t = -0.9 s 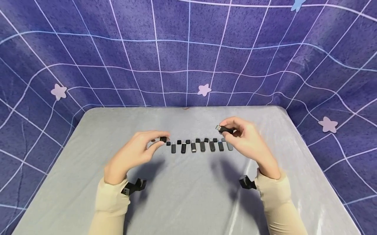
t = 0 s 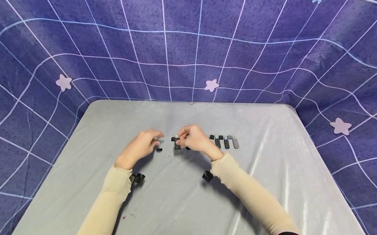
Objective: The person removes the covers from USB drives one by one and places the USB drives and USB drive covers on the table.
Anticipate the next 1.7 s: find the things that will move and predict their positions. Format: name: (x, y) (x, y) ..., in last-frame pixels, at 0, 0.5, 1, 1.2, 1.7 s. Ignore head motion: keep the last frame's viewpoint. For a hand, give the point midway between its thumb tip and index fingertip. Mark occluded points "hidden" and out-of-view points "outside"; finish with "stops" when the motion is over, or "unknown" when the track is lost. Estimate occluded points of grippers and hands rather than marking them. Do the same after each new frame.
black USB drive: (177, 142) (174, 144) (174, 144) (170, 145) hidden
small black USB drive cover: (160, 150) (160, 150) (160, 144) (161, 140) hidden
left hand: (158, 139) (160, 152) (157, 145) (158, 141) unknown
right hand: (174, 139) (170, 142) (170, 140) (165, 142) unknown

